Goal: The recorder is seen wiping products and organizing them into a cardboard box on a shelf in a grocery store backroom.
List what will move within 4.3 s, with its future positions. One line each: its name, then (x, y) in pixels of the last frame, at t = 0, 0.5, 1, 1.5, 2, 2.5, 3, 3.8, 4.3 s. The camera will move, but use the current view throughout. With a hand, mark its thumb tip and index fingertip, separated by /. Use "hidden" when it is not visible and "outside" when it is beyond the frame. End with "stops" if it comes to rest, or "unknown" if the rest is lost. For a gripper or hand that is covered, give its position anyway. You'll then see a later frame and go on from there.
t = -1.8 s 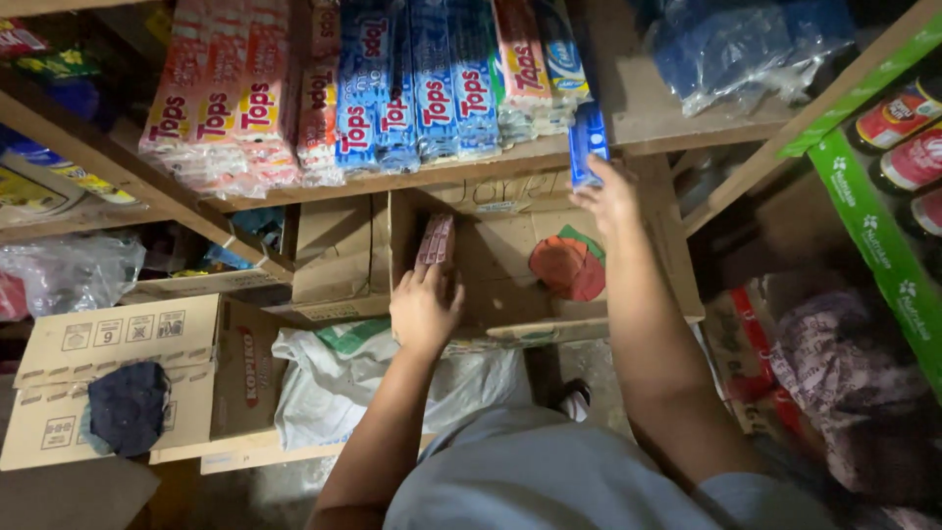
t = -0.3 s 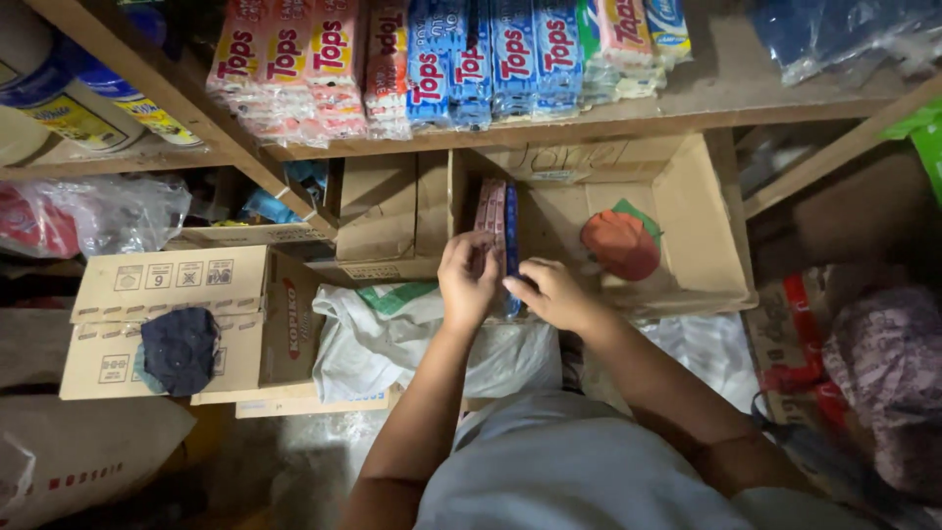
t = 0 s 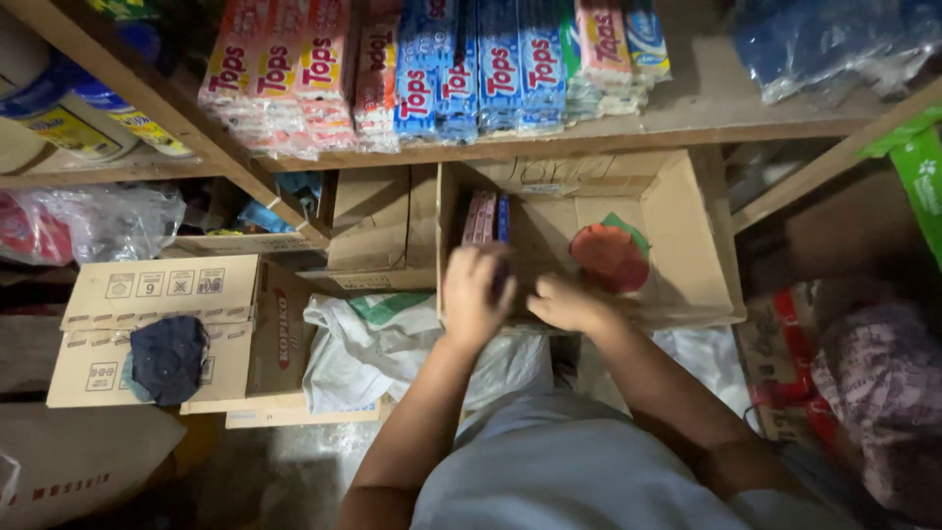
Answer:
dark blue detergent bar pack: (502, 236) (535, 241) (530, 231) (512, 242) stops
pink Tops detergent bar pack: (602, 32) (602, 32) outside (595, 78) (550, 212) (466, 266) (450, 256) (437, 257) (437, 257)
yellow and blue Champion bar pack: (646, 32) (646, 32) (646, 32) (646, 32) (646, 32) (646, 32) (646, 32) (646, 32) (622, 9)
left hand: (506, 276)/(502, 250) (562, 268)/(554, 243) (560, 270)/(546, 242) (551, 156)/(575, 165) (531, 307)/(536, 286) (451, 303)/(459, 293) (427, 273)/(424, 264) (579, 230)/(569, 196) (579, 210)/(567, 188)
right hand: (527, 301)/(538, 301) (595, 116)/(634, 68) (604, 62)/(617, 26) (596, 194)/(569, 192) (602, 249)/(580, 213) (479, 252)/(477, 236) (464, 254)/(458, 244) (624, 77)/(660, 59) (620, 84)/(652, 51)

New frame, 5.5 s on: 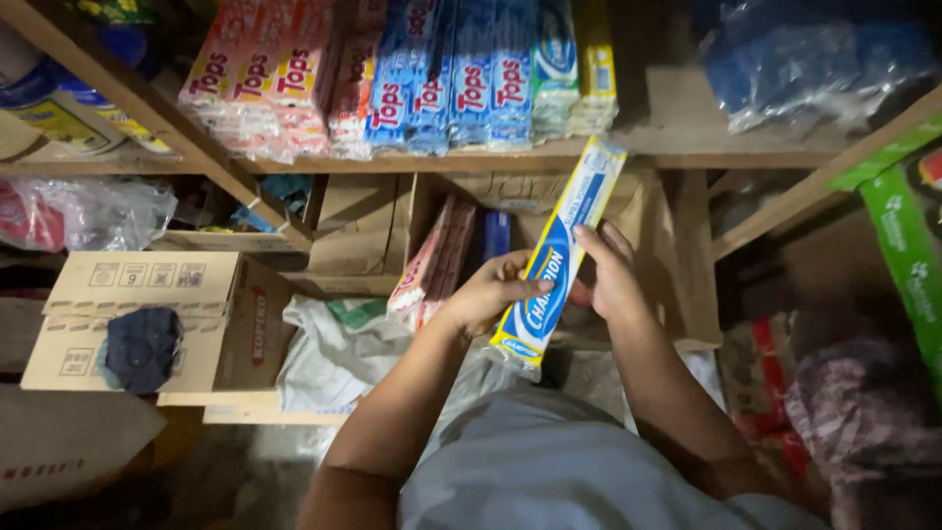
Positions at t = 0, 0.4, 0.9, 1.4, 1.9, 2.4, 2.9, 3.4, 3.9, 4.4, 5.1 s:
yellow and blue Champion bar pack: (559, 253) (529, 287) (494, 260) (473, 267) (492, 259) (492, 259) (492, 259) (492, 259) (475, 257) (470, 257) (481, 253)
bundle of yellow detergent bar packs: (596, 66) (596, 66) (596, 66) (596, 66) (594, 64) (596, 68) (607, 128) (603, 183) (600, 248) (546, 277) (525, 266)
left hand: (549, 287)/(559, 268) (523, 320)/(524, 287) (499, 319)/(482, 277) (511, 327)/(504, 297) (545, 295)/(541, 260) (578, 247)/(566, 219) (590, 172)/(608, 176) (607, 239)/(605, 226) (518, 310)/(503, 272) (512, 340)/(506, 286) (523, 339)/(513, 266)
right hand: (581, 228)/(574, 219) (542, 257)/(544, 252) (504, 246)/(491, 252) (550, 189)/(563, 170) (598, 111)/(591, 132) (611, 135)/(611, 148) (619, 229)/(622, 244) (622, 187)/(589, 191) (630, 272)/(582, 259) (564, 278)/(546, 262) (533, 253)/(525, 253)

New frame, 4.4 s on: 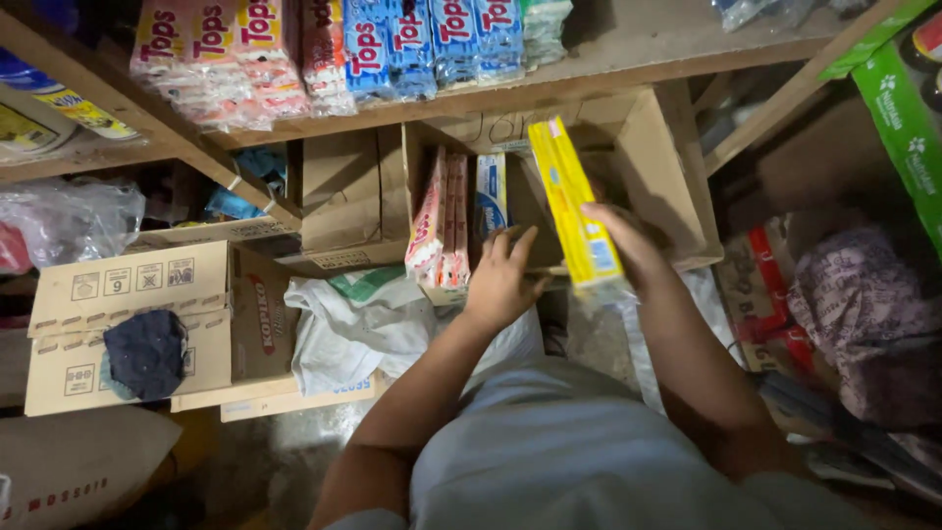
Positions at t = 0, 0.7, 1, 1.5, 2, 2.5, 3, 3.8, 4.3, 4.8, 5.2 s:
yellow and blue Champion bar pack: (490, 203) (545, 138) stops
bundle of yellow detergent bar packs: (575, 206) (548, 202) (552, 201) (565, 195) (570, 186) (580, 141) stops
bundle of green Champion bar packs: (545, 25) (545, 25) (545, 25) (545, 25) outside outside outside (590, 48) (598, 95) (603, 169) (600, 183)
orange and green wiping rag: (607, 201) (607, 201) (607, 201) (607, 201) (607, 201) (607, 201) (607, 201) (607, 201) (607, 201) (637, 159) (660, 128)
left hand: (545, 281)/(530, 227) (555, 278)/(535, 205) (560, 277)/(543, 205) (580, 285)/(568, 220) (581, 218)/(553, 174) (542, 126)/(522, 117) (556, 60)/(529, 39) (566, 37)/(593, 56) (600, 89)/(615, 107) (603, 139)/(628, 167) (607, 152)/(625, 181)
right hand: (588, 208)/(563, 198) (544, 195)/(532, 198) (554, 208)/(553, 199) (555, 78)/(582, 37) (510, 29)/outside (558, 55)/(579, 14) (573, 14)/(562, 21) (600, 103)/(579, 111) (612, 159)/(606, 151) (599, 140)/(592, 127) (639, 158)/(632, 146)

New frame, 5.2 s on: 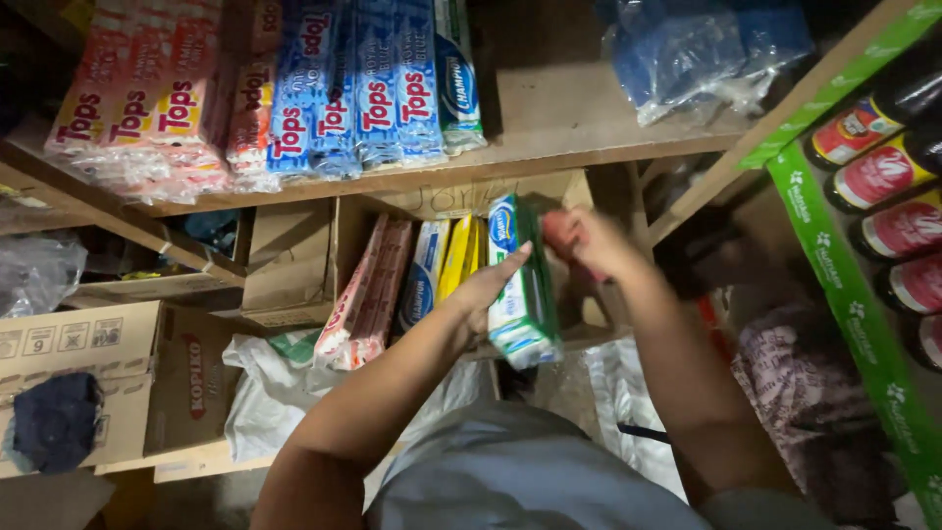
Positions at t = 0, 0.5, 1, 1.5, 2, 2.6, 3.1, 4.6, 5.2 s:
bundle of green Champion bar packs: (520, 280) (531, 311) (523, 309) (525, 305) (524, 303) (536, 317) (548, 308) stops
orange and green wiping rag: (568, 240) (633, 121) (534, 93) (574, 50) (489, 111) (551, 130) (553, 112) (527, 91) (527, 133)
left hand: (528, 249)/(547, 278) (555, 314)/(547, 317) (554, 323)/(523, 276) (557, 306)/(525, 262) (557, 286)/(527, 250) (554, 274)/(526, 243) (554, 273)/(525, 228) (545, 265)/(527, 228) (537, 263)/(516, 229)
right hand: (572, 245)/(565, 232) (619, 158)/(632, 125) (544, 137)/(534, 95) (563, 101)/(556, 69) (533, 149)/(486, 138) (582, 165)/(548, 151) (577, 151)/(545, 137) (528, 125)/(496, 113) (551, 158)/(513, 152)

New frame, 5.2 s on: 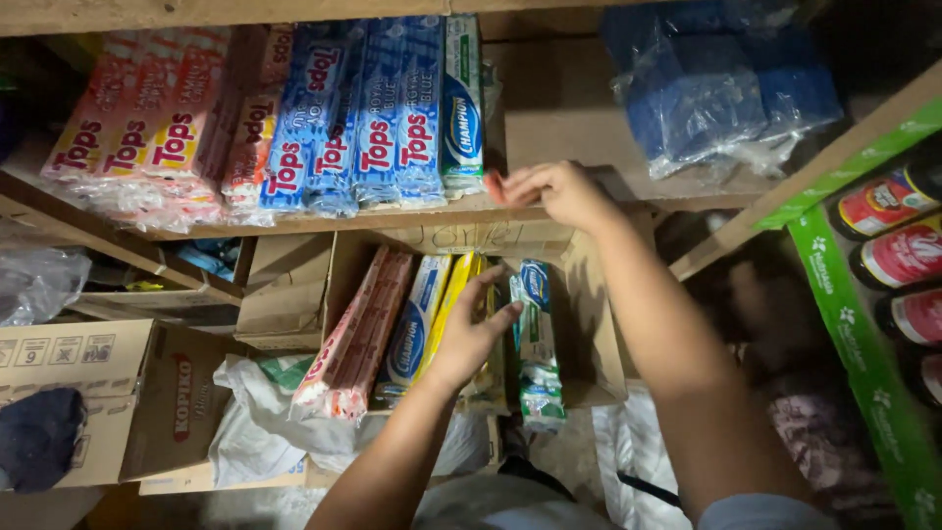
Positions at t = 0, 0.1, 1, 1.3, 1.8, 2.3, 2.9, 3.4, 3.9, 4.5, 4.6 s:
orange and green wiping rag: (503, 188) (533, 225) (510, 266) (507, 260) (488, 275) (529, 270) (489, 207) (496, 246) (520, 252) (514, 214) (516, 215)
green Champion bar pack: (462, 107) (462, 107) (462, 107) (462, 107) (462, 107) (462, 107) (452, 115) (454, 143) (441, 236) (372, 379) (381, 383)
left hand: (518, 309)/(502, 272) (513, 312)/(498, 272) (496, 305)/(471, 264) (483, 264)/(485, 251) (472, 270)/(484, 272) (461, 258)/(463, 248) (450, 231)/(450, 212) (452, 223)/(473, 215) (445, 290)/(444, 276) (348, 423)/(370, 403) (352, 425)/(374, 408)
right hand: (544, 201)/(506, 193) (569, 218)/(544, 222) (538, 265)/(516, 246) (534, 266)/(528, 237) (543, 334)/(556, 311) (520, 256)/(518, 248) (476, 179)/(491, 149) (487, 222)/(483, 190) (497, 213)/(503, 200) (475, 192)/(491, 170) (476, 190)/(488, 172)

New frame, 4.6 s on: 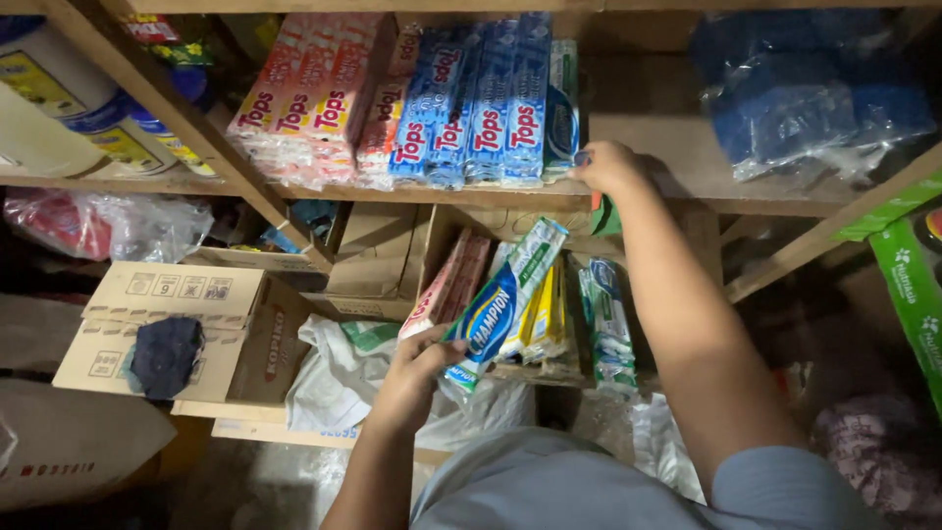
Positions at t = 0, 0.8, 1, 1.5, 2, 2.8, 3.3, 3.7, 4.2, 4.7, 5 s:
orange and green wiping rag: (602, 206) (695, 332) (732, 427) (685, 421) (669, 407) (576, 254) (561, 234) (549, 217) (557, 213) (552, 212) (545, 212)
green Champion bar pack: (505, 303) (538, 315) (566, 310) (594, 304) (599, 300) hidden hidden hidden hidden hidden hidden
green Champion bar pack: (561, 112) (628, 234) (650, 288) (665, 328) (648, 315) hidden hidden hidden hidden hidden hidden
left hand: (458, 349)/(474, 341) (520, 326)/(527, 335) (555, 324)/(561, 328) (595, 318)/(595, 321) (630, 343)/(635, 355) (514, 245)/(522, 238) (498, 233)/(504, 222) (500, 234)/(504, 223) (495, 242)/(500, 229) (480, 250)/(487, 236) (487, 253)/(494, 238)
right hand: (569, 178)/(581, 164) (714, 288)/(712, 285) (755, 382)/(755, 382) (716, 386)/(710, 388) (673, 363)/(672, 361) (562, 194)/(570, 173) (499, 159)/(533, 106) (509, 156)/(541, 106) (517, 173)/(542, 109) (516, 168)/(552, 105) (504, 173)/(543, 104)

